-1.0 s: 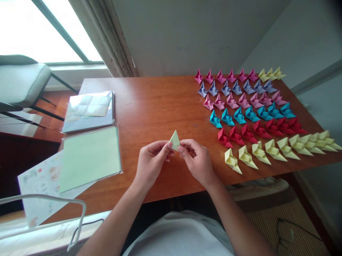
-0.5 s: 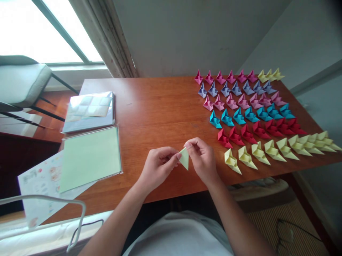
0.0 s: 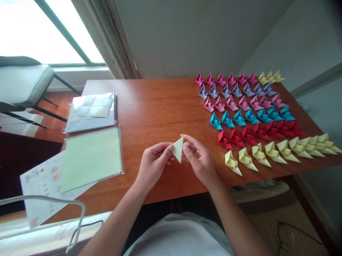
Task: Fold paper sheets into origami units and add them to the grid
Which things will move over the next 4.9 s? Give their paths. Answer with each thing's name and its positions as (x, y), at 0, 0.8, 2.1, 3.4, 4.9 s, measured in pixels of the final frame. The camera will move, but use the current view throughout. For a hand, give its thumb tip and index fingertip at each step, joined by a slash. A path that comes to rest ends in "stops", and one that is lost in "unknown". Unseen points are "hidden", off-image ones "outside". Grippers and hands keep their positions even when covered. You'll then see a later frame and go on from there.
left hand: (176, 147)/(178, 149) (173, 149)/(178, 142) (177, 154)/(180, 143) (172, 150)/(174, 144) (185, 157)/(183, 159)
right hand: (184, 148)/(180, 138) (181, 150)/(180, 149) (183, 149)/(180, 147) (180, 154)/(174, 145) (184, 150)/(183, 148)

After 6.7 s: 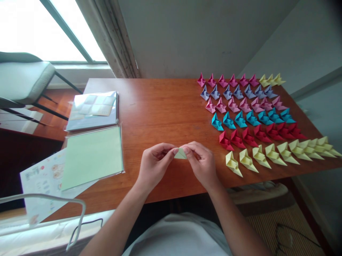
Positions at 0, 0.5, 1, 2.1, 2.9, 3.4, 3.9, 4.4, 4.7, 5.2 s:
left hand: (179, 150)/(178, 152) (180, 149)/(176, 153) (186, 157)/(181, 158) (188, 161)/(181, 160) (188, 162)/(181, 164) (184, 155)/(175, 160) (186, 159)/(179, 157) (185, 158)/(180, 162) (182, 153)/(179, 158) (174, 153)/(176, 149)
right hand: (184, 149)/(179, 152) (183, 150)/(181, 148) (189, 146)/(187, 150) (185, 150)/(184, 151) (183, 150)/(183, 155) (182, 152)/(180, 149) (184, 150)/(181, 148) (184, 150)/(182, 152) (184, 149)/(181, 149) (184, 150)/(182, 151)

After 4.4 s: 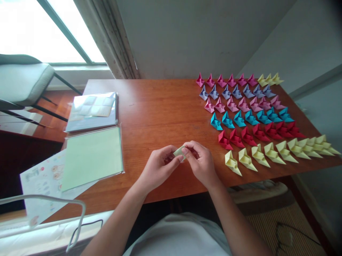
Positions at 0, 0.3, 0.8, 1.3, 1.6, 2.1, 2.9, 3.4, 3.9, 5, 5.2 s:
light green folded origami paper: (180, 151) (177, 150) (179, 152) (181, 156) (179, 156) (180, 156) (179, 155) (180, 156) (181, 156) (185, 152) (186, 154)
left hand: (184, 158)/(179, 162) (182, 152)/(178, 157) (173, 153)/(176, 149) (175, 162)/(182, 158) (173, 161)/(181, 158) (176, 157)/(179, 158) (175, 155)/(175, 157) (175, 153)/(173, 155) (177, 153)/(179, 148) (187, 158)/(184, 158) (188, 161)/(184, 165)
right hand: (183, 149)/(182, 152) (183, 149)/(181, 149) (184, 149)/(181, 151) (185, 155)/(180, 154) (183, 163)/(178, 160) (182, 157)/(180, 159) (182, 153)/(184, 158) (182, 152)/(185, 156) (184, 152)/(185, 157) stops

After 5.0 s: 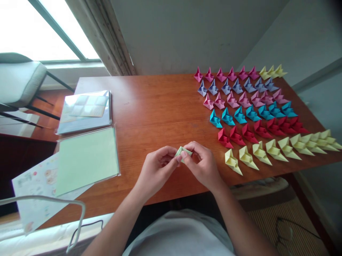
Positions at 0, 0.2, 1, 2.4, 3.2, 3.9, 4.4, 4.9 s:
left hand: (185, 159)/(182, 159) (186, 162)/(182, 166) (183, 156)/(180, 163) (177, 152)/(175, 159) (181, 156)/(176, 163) (184, 164)/(182, 163) (183, 162)/(183, 164) (174, 157)/(182, 153)
right hand: (182, 153)/(182, 157) (182, 154)/(183, 158) (184, 149)/(184, 156) (183, 151)/(183, 164) (179, 153)/(179, 158) (180, 149)/(182, 155) (179, 149)/(180, 155) (184, 148)/(178, 148)

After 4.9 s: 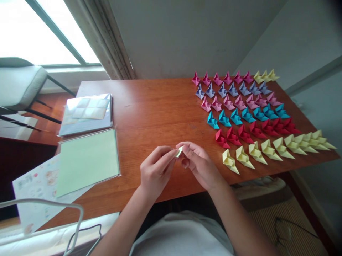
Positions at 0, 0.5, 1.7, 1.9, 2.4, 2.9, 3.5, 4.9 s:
light green folded origami paper: (179, 151) (179, 156) (175, 155) (176, 153) (179, 154) (176, 155) (172, 152) (170, 150)
left hand: (173, 157)/(181, 152) (180, 157)/(179, 152) (182, 160)/(177, 161) (182, 161)/(180, 160) (183, 161)/(179, 159) (176, 157)/(178, 159) (171, 155)/(175, 157) (177, 154)/(174, 156)
right hand: (183, 147)/(178, 148) (182, 159)/(178, 149) (177, 157)/(178, 156) (178, 155)/(179, 155) (183, 152)/(181, 155) (184, 153)/(180, 158) (179, 151)/(177, 156) (173, 154)/(173, 151)

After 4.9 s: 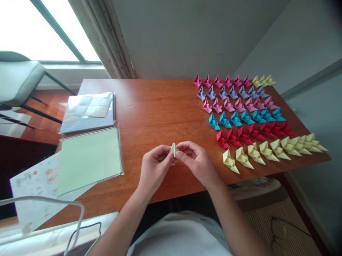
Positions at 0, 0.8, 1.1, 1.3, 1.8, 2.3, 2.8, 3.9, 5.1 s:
light green folded origami paper: (174, 149) (177, 149) (178, 150) (179, 151) (178, 151) (179, 152) (181, 155) (179, 151) (180, 152)
left hand: (181, 153)/(178, 155) (181, 154)/(181, 154) (183, 156)/(180, 159) (184, 156)/(181, 160) (184, 156)/(180, 160) (184, 157)/(179, 161) (185, 158)/(180, 164) (185, 155)/(180, 156) (185, 158)/(180, 152)
right hand: (177, 153)/(176, 151) (182, 152)/(180, 158) (181, 155)/(181, 160) (182, 155)/(182, 161) (183, 155)/(182, 162) (182, 152)/(180, 155) (181, 151)/(181, 154) (183, 151)/(186, 157) (185, 154)/(186, 159)

